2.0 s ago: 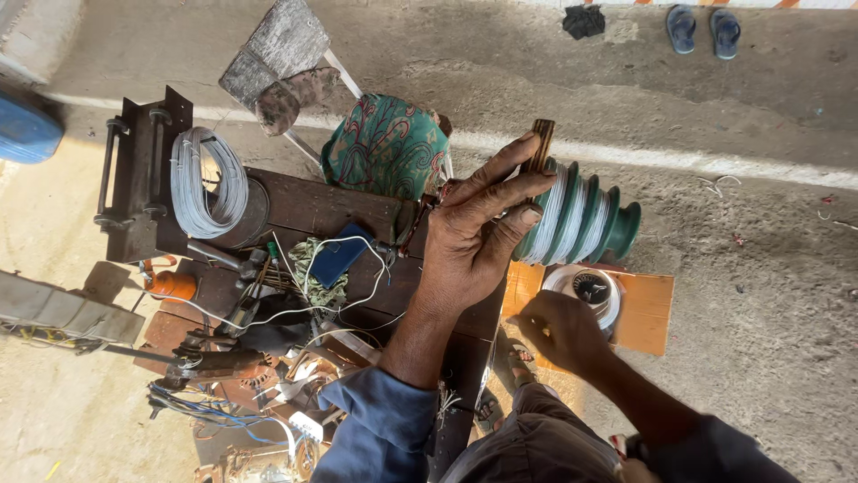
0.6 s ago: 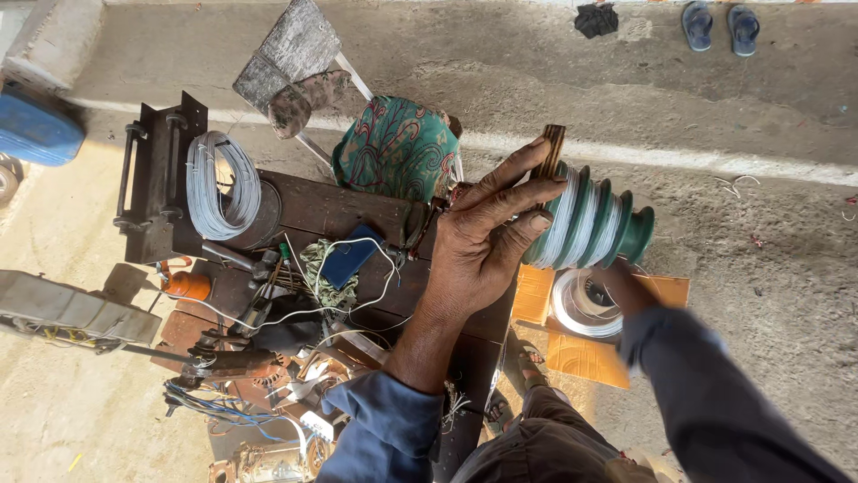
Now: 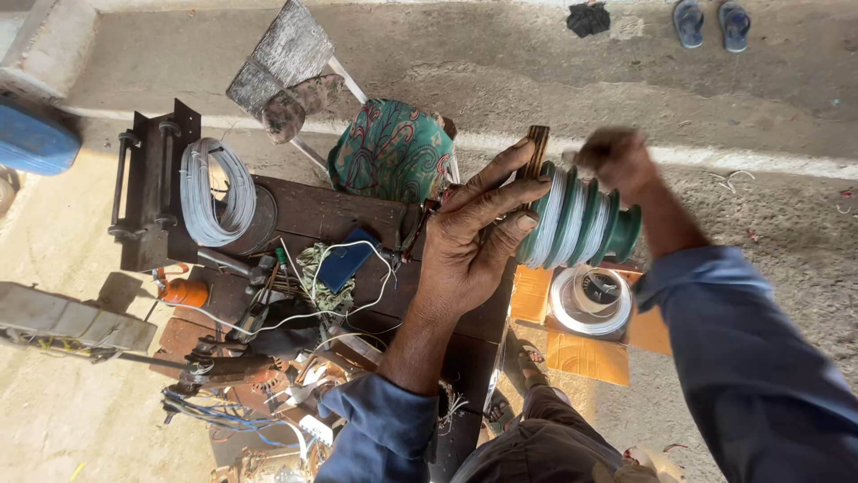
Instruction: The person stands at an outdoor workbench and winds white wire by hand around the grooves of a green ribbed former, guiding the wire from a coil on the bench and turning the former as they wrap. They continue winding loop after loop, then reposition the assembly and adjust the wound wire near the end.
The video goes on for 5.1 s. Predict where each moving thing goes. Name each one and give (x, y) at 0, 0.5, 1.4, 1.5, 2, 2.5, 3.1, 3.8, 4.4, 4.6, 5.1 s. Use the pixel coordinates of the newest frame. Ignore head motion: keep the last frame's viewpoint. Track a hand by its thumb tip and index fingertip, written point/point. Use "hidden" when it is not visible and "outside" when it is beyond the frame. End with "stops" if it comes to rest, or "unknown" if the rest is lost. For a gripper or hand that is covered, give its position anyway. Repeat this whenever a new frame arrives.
white wire strand: hidden hidden hidden (582, 163) (609, 260) (643, 237) (566, 229) (577, 173) (574, 165) (576, 171) (560, 167)
left hand: (536, 222)/(540, 190) (535, 223)/(539, 188) (537, 219)/(542, 184) (535, 217)/(542, 182) (551, 213)/(547, 180) (595, 345)/(584, 333) (667, 223)/(640, 219) (598, 160)/(570, 172) (560, 168)/(539, 179) (555, 190)/(539, 206) (546, 204)/(552, 229)
right hand: (565, 142)/(580, 149) (560, 273)/(572, 266) (585, 238)/(579, 238) (580, 153)/(604, 147) (580, 190)/(564, 180) (563, 193)/(562, 203) (548, 211)/(546, 225) (566, 180)/(572, 190) (574, 161)/(578, 172) (585, 161)/(586, 170) (558, 162)/(562, 165)

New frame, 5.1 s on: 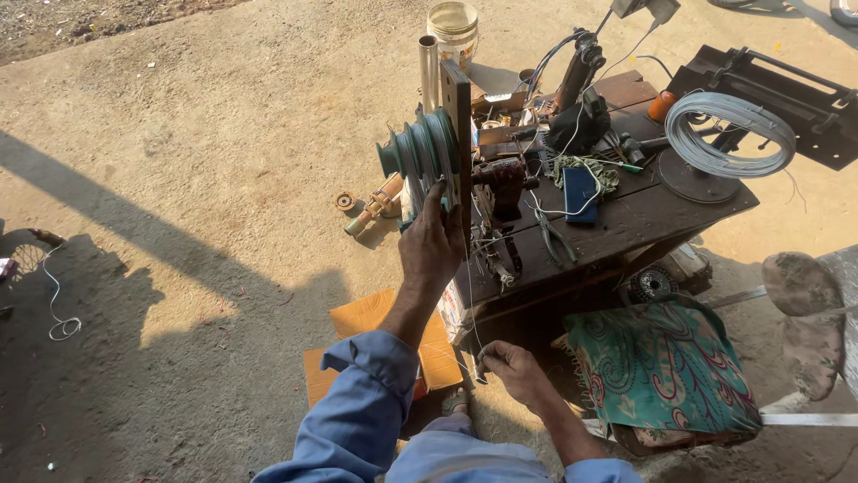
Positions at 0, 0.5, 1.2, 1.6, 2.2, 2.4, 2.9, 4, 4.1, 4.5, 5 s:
white wire strand: (472, 309) (474, 308) hidden hidden hidden hidden (486, 205) (475, 211) (477, 212) (462, 181) (456, 181)
left hand: (456, 211)/(439, 184) (452, 211)/(440, 192) (445, 212)/(433, 199) (447, 203)/(433, 187) (452, 204)/(428, 190) (450, 201)/(438, 189) (470, 212)/(434, 197) (464, 210)/(463, 218) (464, 212)/(461, 221) (447, 224)/(438, 213) (433, 219)/(431, 214)
right hand: (481, 355)/(477, 360) (478, 344)/(476, 348) (494, 215)/(489, 210) (471, 221)/(477, 221) (490, 222)/(493, 221) (504, 204)/(503, 202) (495, 202)/(477, 195) (495, 220)/(482, 209) (498, 222)/(491, 211) (485, 190)/(489, 183) (475, 181)/(466, 178)

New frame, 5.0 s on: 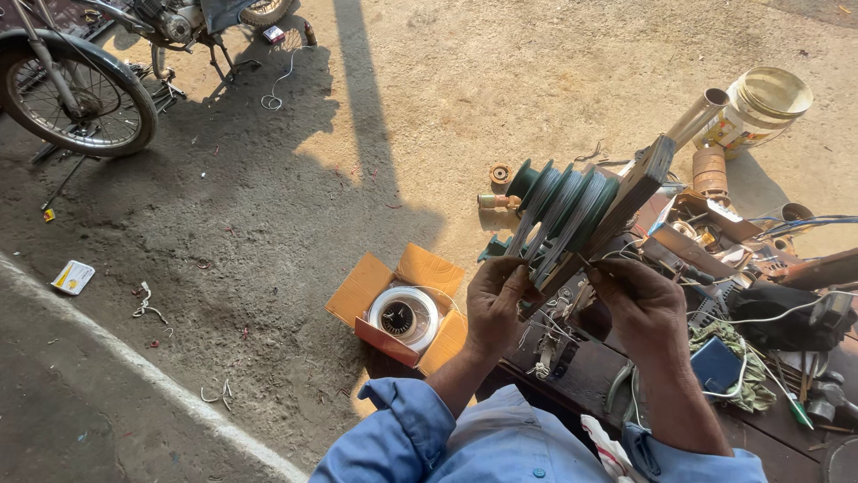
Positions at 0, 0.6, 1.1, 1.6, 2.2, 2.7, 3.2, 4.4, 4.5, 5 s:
white wire strand: (579, 260) (563, 270) (564, 270) (548, 278) (560, 263) (562, 267) (555, 296) (587, 318) (587, 318) (590, 324)
metal pliers: (621, 386) (621, 386) (621, 386) (621, 386) (621, 386) (621, 386) (621, 386) (621, 386) (621, 386) (646, 364)
left hand: (522, 271)/(527, 265) (550, 270)/(541, 256) (556, 262)/(542, 255) (548, 275)/(531, 268) (534, 256)/(555, 260) (540, 256)/(553, 257) (535, 262)/(535, 256) (503, 298)/(502, 297) (514, 301)/(512, 300) (580, 293)/(576, 297)
right hand: (596, 278)/(592, 267) (579, 285)/(570, 278) (583, 293)/(570, 282) (574, 315)/(556, 285) (588, 295)/(569, 269) (586, 297)/(570, 267) (578, 348)/(567, 320) (651, 354)/(662, 365) (619, 365)/(635, 373) (631, 363)/(624, 358)

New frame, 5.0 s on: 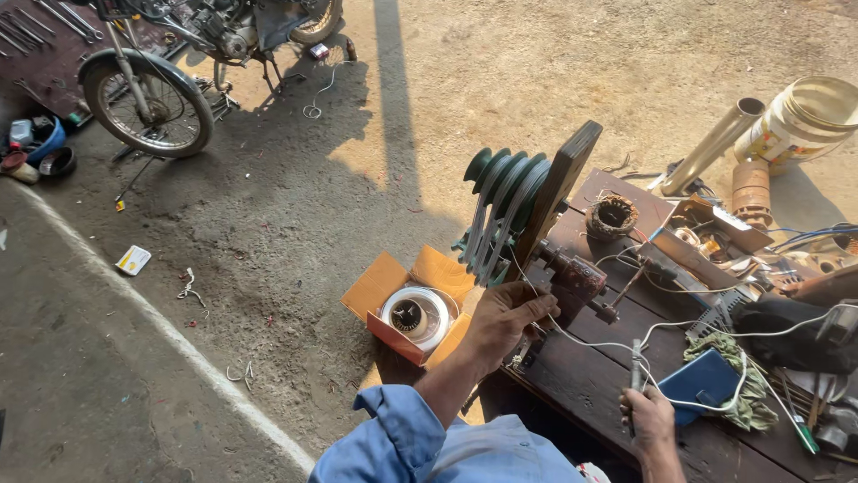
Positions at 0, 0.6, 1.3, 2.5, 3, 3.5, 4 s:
white wire strand: (555, 325) (489, 313) (468, 290) (440, 286) (473, 287) (467, 261) (441, 277)
metal pliers: (635, 378) (542, 331) (523, 286) (530, 330) (610, 381) stops
left hand: (551, 295)/(552, 300) (497, 314)/(511, 315) (477, 298)/(487, 309) (435, 285)/(443, 276) (477, 292)/(476, 278) (469, 273)/(477, 258) (434, 292)/(453, 286)
right hand: (624, 378)/(620, 373) (564, 371)/(532, 340) (541, 313)/(512, 293) (528, 360)/(529, 365) (598, 397)/(618, 391) (523, 296)/(539, 281) (511, 255)/(526, 252)

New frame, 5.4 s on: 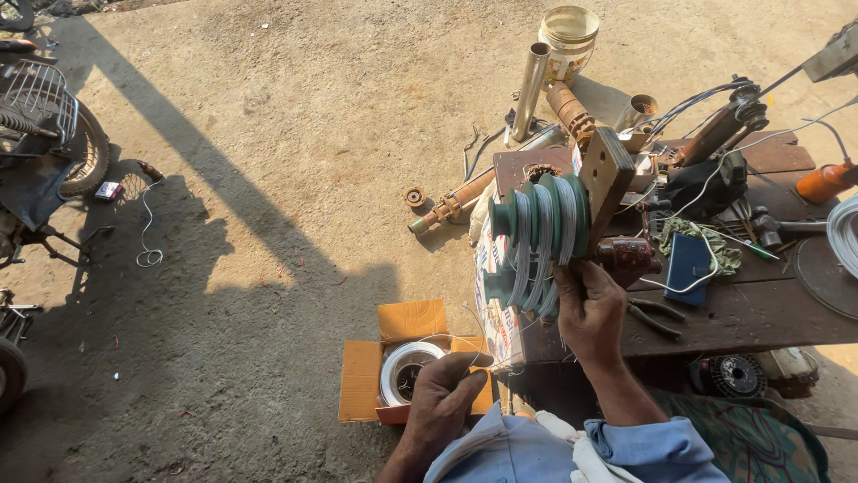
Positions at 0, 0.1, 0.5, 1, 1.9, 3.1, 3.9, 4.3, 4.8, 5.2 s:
white wire strand: (509, 338) (510, 337) (520, 335) (511, 363) (565, 359) (573, 313) (589, 296) (587, 270) (599, 285) (576, 313)
left hand: (482, 374)/(492, 364) (482, 368)/(493, 355) (506, 352)/(518, 335) (460, 319)/(472, 305) (521, 308)/(527, 287) (528, 280)/(532, 251) (539, 271)/(543, 254) (542, 275)/(536, 254) (543, 280)/(533, 252) (545, 273)/(522, 235)
right hand: (556, 268)/(557, 265) (558, 264)/(562, 266) (540, 355)/(522, 339) (533, 369)/(539, 360) (585, 389)/(620, 408) (581, 339)/(605, 351) (624, 315)/(632, 317) (641, 271)/(628, 260) (652, 295)/(654, 292) (606, 363)/(610, 353)

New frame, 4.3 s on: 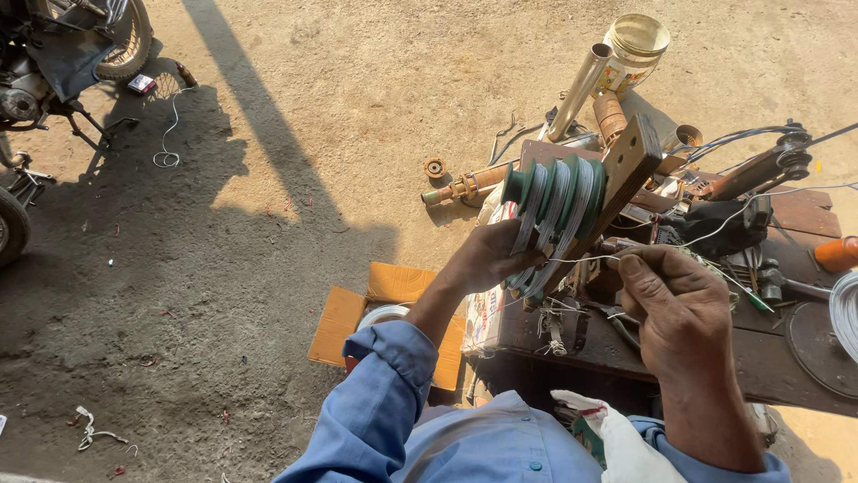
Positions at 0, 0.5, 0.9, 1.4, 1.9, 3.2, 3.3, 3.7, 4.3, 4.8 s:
white wire strand: (585, 259) (592, 277) (561, 299) (582, 283) (528, 305) (471, 282) (475, 279) (443, 299) (459, 314) (508, 335)
metal pliers: (617, 319) (617, 319) (617, 319) (617, 319) (617, 319) (617, 319) (617, 319) (617, 319) (611, 321) (611, 366)
left hand: (540, 259)/(540, 239) (539, 264)/(537, 235) (543, 258)/(531, 216) (535, 258)/(544, 226) (528, 262)/(539, 231) (525, 256)/(520, 224) (521, 252)/(517, 226) (505, 258)/(494, 223) (504, 291)/(498, 269) (521, 301)/(519, 287)
right hand: (637, 272)/(627, 260) (641, 298)/(643, 296) (576, 353)/(583, 344) (616, 310)/(621, 312) (533, 358)/(522, 343) (456, 342)/(447, 306) (459, 342)/(450, 303) (576, 352)/(587, 323) (607, 338)/(621, 325) (590, 381)/(585, 372)

